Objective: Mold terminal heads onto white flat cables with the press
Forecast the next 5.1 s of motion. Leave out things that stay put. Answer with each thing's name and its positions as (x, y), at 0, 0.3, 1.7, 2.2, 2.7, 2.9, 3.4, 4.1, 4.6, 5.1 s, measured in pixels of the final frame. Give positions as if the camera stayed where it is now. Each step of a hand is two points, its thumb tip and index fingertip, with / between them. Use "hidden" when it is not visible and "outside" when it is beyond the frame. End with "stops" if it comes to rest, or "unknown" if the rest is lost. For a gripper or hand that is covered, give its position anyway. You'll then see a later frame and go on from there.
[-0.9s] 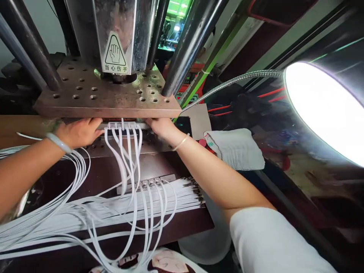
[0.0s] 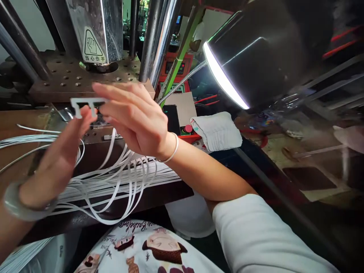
slotted metal jig bar: (136, 162) (136, 162) (129, 162) (110, 105) (106, 111) (106, 111) (108, 113) (108, 113) (108, 113) hidden
bunch of white flat cables: (117, 155) (117, 155) (40, 148) hidden hidden hidden hidden hidden hidden hidden
bunch of white flat cables: (132, 190) (132, 190) (131, 188) (104, 135) (100, 140) (104, 141) (105, 137) stops
white plastic molding runner: (88, 103) (206, 166) hidden hidden hidden hidden hidden hidden hidden hidden
right hand: (110, 108)/(93, 110) (196, 155)/(195, 157) (150, 158)/(149, 157) (132, 113)/(129, 113) (124, 116)/(115, 112) (121, 122)/(115, 115) (169, 129)/(168, 130) (167, 196)/(161, 187) (166, 198)/(160, 185) (158, 206)/(155, 213)

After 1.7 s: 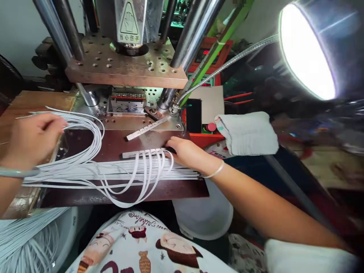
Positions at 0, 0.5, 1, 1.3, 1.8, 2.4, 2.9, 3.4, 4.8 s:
slotted metal jig bar: (145, 153) (132, 93) (127, 99) (127, 99) (128, 102) (128, 102) (128, 102) hidden hidden
bunch of white flat cables: (145, 178) (124, 122) (119, 127) (122, 128) (124, 125) stops
right hand: (166, 152)/(165, 151) (153, 103)/(149, 103) (144, 106)/(135, 101) (140, 112)/(134, 104) (191, 124)/(189, 125) (179, 193)/(172, 183) (178, 194)/(172, 181) (169, 200)/(164, 207) (221, 157)/(222, 152)

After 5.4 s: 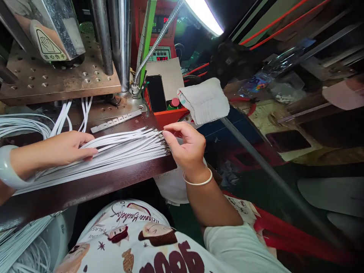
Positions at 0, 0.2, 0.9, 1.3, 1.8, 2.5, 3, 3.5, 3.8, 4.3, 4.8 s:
slotted metal jig bar: (116, 121) (116, 121) (107, 140) (108, 143) stops
bunch of white flat cables: (111, 140) (106, 147) (71, 128) (72, 123) (88, 132) (115, 158) (108, 167) (111, 165) (113, 166) (110, 166) (104, 167)
left hand: (103, 151)/(91, 156) (108, 150)/(109, 143) (95, 110)/(97, 114) (99, 113)/(100, 115) (105, 121)/(103, 118) (106, 137)/(112, 142) (97, 141)/(109, 144) (102, 143)/(112, 146) (102, 149)/(113, 149) (92, 135)/(100, 138) (94, 146)/(103, 149)
right hand: (162, 131)/(159, 131) (122, 141)/(119, 140) (121, 138)/(116, 135) (110, 136)/(104, 121) (107, 127)/(111, 133) (119, 144)/(115, 149) (118, 145)/(115, 149) (126, 138)/(119, 143) (124, 141)/(121, 147) (122, 144)/(120, 149) (149, 138)/(148, 141)

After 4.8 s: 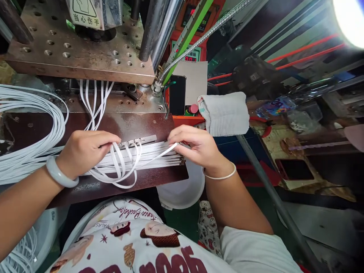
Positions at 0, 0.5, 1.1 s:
left hand: (112, 140)/(120, 145) (108, 140)/(114, 139) (109, 139)/(112, 143)
right hand: (171, 142)/(169, 145) (150, 136)/(148, 140) (142, 147)/(137, 138)

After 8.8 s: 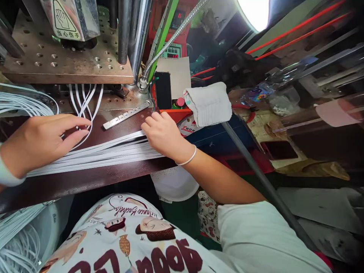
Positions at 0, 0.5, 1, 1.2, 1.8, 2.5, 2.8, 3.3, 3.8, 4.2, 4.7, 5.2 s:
slotted metal jig bar: (126, 115) (126, 115) (122, 120) (121, 122) (125, 133) stops
bunch of white flat cables: (119, 140) (119, 143) (108, 149) (72, 100) (83, 114) (98, 128) (103, 126) (110, 151) (117, 160) (108, 153) (113, 158) (110, 161)
left hand: (84, 130)/(89, 125) (78, 145)/(83, 138) (131, 132)/(137, 138) (103, 85)/(105, 90) (110, 108)/(110, 106) (118, 116)/(112, 120) (117, 118)/(112, 125) (115, 131)/(119, 134) (117, 139)/(119, 143) (108, 130)/(113, 136) (108, 140)/(115, 141) (95, 125)/(104, 128)
right hand: (146, 130)/(145, 133) (149, 136)/(143, 132) (122, 123)/(116, 116) (127, 122)/(125, 119) (107, 122)/(111, 124) (123, 123)/(118, 123) (127, 124)/(128, 127) (125, 134)/(121, 139) (151, 144)/(152, 144) (149, 123)/(140, 124) (137, 129)/(132, 131) (136, 134)/(127, 137)

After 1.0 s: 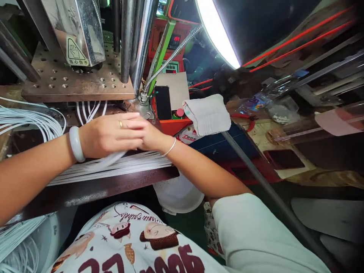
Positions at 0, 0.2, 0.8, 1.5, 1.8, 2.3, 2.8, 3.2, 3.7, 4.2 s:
slotted metal jig bar: (125, 131) (124, 133) (128, 145) stops
bunch of white flat cables: (111, 159) (80, 116) (89, 127) (102, 140) (107, 137) (113, 162) (120, 171) (111, 164) (116, 169) (113, 171)
left hand: (133, 145)/(139, 150) (108, 103)/(110, 105) (114, 122)/(113, 118) (121, 129)/(116, 132) (120, 130)/(116, 136) (118, 143)/(122, 145) (120, 150)/(122, 153) (111, 142)/(116, 146) (111, 151)/(118, 152) (100, 137)/(108, 140)
right hand: (125, 134)/(119, 128) (130, 133)/(128, 130) (110, 133)/(114, 136) (126, 134)/(121, 134) (129, 135)/(130, 137) (128, 145)/(124, 150) (152, 155)/(153, 155) (150, 134)/(142, 134) (139, 140)/(134, 142) (138, 145)/(130, 148)

